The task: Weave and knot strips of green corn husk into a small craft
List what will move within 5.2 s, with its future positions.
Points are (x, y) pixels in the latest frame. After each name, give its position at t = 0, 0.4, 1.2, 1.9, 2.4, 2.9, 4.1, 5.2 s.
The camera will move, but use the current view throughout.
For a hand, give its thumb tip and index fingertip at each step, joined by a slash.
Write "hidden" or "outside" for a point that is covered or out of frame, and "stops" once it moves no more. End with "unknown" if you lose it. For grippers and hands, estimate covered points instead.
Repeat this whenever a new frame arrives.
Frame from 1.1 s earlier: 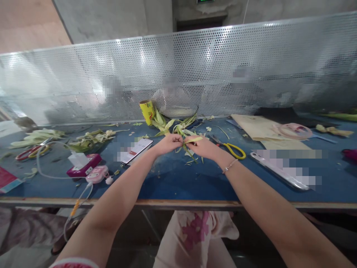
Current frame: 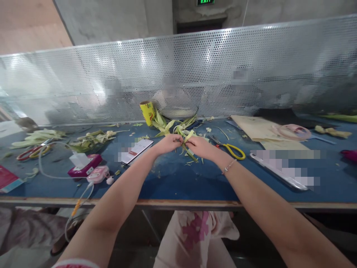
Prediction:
woven green corn husk strips: (185, 141) (184, 141) (187, 137) (188, 137) (184, 133) (185, 133) (182, 133) (181, 132)
left hand: (180, 145)/(183, 145) (181, 145)/(183, 144) (187, 136)/(187, 141) (189, 142)/(189, 137) (184, 134)/(183, 133) (187, 137)/(184, 134) (182, 134)/(181, 139) (182, 133)/(179, 138)
right hand: (187, 144)/(187, 149) (187, 143)/(189, 148) (188, 138)/(184, 139) (194, 137)/(189, 134) (193, 136)/(194, 133) (185, 140)/(188, 140) (185, 140)/(187, 146) (182, 134)/(187, 139)

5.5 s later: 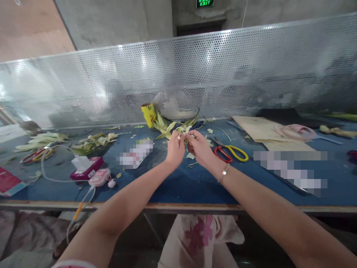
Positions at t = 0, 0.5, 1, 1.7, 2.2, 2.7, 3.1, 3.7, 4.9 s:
woven green corn husk strips: (184, 137) (184, 138) (185, 136) (186, 134) (187, 135) (191, 134) (188, 135) stops
left hand: (183, 135)/(182, 139) (184, 137)/(183, 139) (181, 133)/(180, 138) (184, 133)/(182, 139) (181, 134)/(184, 134) (178, 130)/(190, 134) (180, 133)/(188, 134) (187, 139)/(190, 136) (192, 147)/(192, 149)
right hand: (185, 134)/(189, 138) (185, 133)/(189, 137) (185, 132)/(189, 136) (188, 130)/(190, 137) (194, 133)/(194, 133) (201, 128)/(203, 122) (194, 135)/(195, 125) (196, 134)/(196, 124) (187, 139)/(185, 130)

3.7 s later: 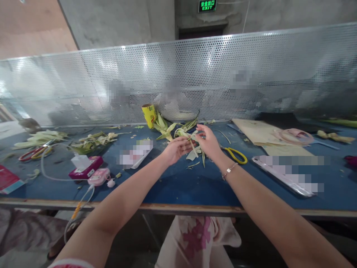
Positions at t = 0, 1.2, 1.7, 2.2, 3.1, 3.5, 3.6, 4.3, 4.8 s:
woven green corn husk strips: (190, 137) (187, 138) (188, 138) (187, 137) (187, 138) (185, 140) stops
left hand: (187, 141)/(190, 138) (192, 149)/(192, 151) (193, 145)/(194, 148) (192, 148)/(194, 148) (193, 148)/(194, 149) (190, 143)/(188, 147) (188, 142)/(187, 145) (187, 141)/(185, 143) (186, 140)/(185, 138)
right hand: (197, 136)/(196, 126) (188, 141)/(185, 132) (191, 140)/(187, 132) (188, 139)/(189, 130) (188, 139)/(188, 136) (187, 140)/(188, 142) (189, 141)/(187, 141) (186, 149)/(181, 148) (185, 145)/(183, 148)

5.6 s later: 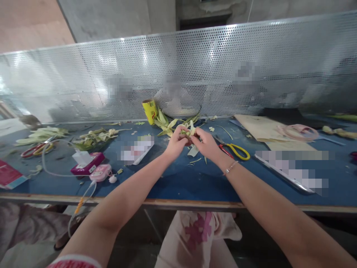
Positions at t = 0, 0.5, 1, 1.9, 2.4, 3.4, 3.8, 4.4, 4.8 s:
left hand: (189, 142)/(189, 132) (193, 140)/(187, 137) (195, 139)/(191, 135) (194, 138)/(191, 138) (188, 135)/(186, 137) (194, 143)/(193, 146) (191, 138)/(190, 145) (193, 139)/(192, 144) (191, 139)/(190, 142)
right hand: (190, 137)/(194, 141) (192, 135)/(195, 138) (193, 133)/(196, 136) (194, 133)/(198, 137) (192, 139)/(193, 138) (192, 135)/(189, 137) (199, 133)/(198, 135) (196, 128)/(192, 131) (191, 134)/(192, 137)

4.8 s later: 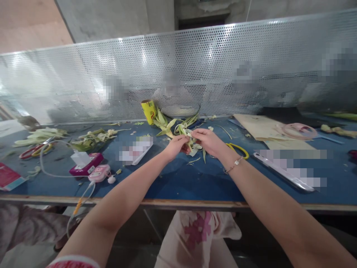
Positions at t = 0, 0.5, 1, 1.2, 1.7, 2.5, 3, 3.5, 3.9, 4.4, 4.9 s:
left hand: (190, 139)/(189, 142) (189, 139)/(190, 142) (185, 136)/(187, 139) (186, 137)/(188, 139) (189, 139)/(190, 142) (187, 140)/(189, 138) (187, 140)/(188, 139) (189, 140)/(189, 140) (192, 140)/(191, 141) (194, 141)/(190, 140) (189, 142)/(190, 135)

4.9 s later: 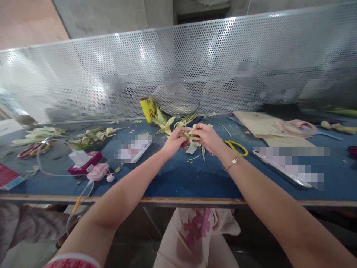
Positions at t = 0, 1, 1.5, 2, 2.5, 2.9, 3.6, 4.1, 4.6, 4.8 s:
woven green corn husk strips: (189, 134) (188, 133) (188, 132) (185, 132) (182, 131) (185, 132) (182, 131) (184, 131) (185, 132) (187, 133)
left hand: (188, 139)/(189, 132) (188, 131)/(187, 132) (187, 130)/(186, 134) (182, 133)/(183, 136) (180, 131)/(180, 135) (182, 131)/(182, 134) (171, 126)/(171, 130) (175, 125)/(174, 130) (179, 125)/(178, 132) (184, 127)/(182, 132)
right hand: (188, 131)/(196, 133) (189, 130)/(193, 130) (188, 131)/(192, 131) (189, 126)/(188, 132) (185, 130)/(188, 136) (190, 127)/(189, 131) (190, 128)/(190, 129) (192, 123)/(193, 129) (189, 126)/(192, 135) (190, 126)/(194, 134)

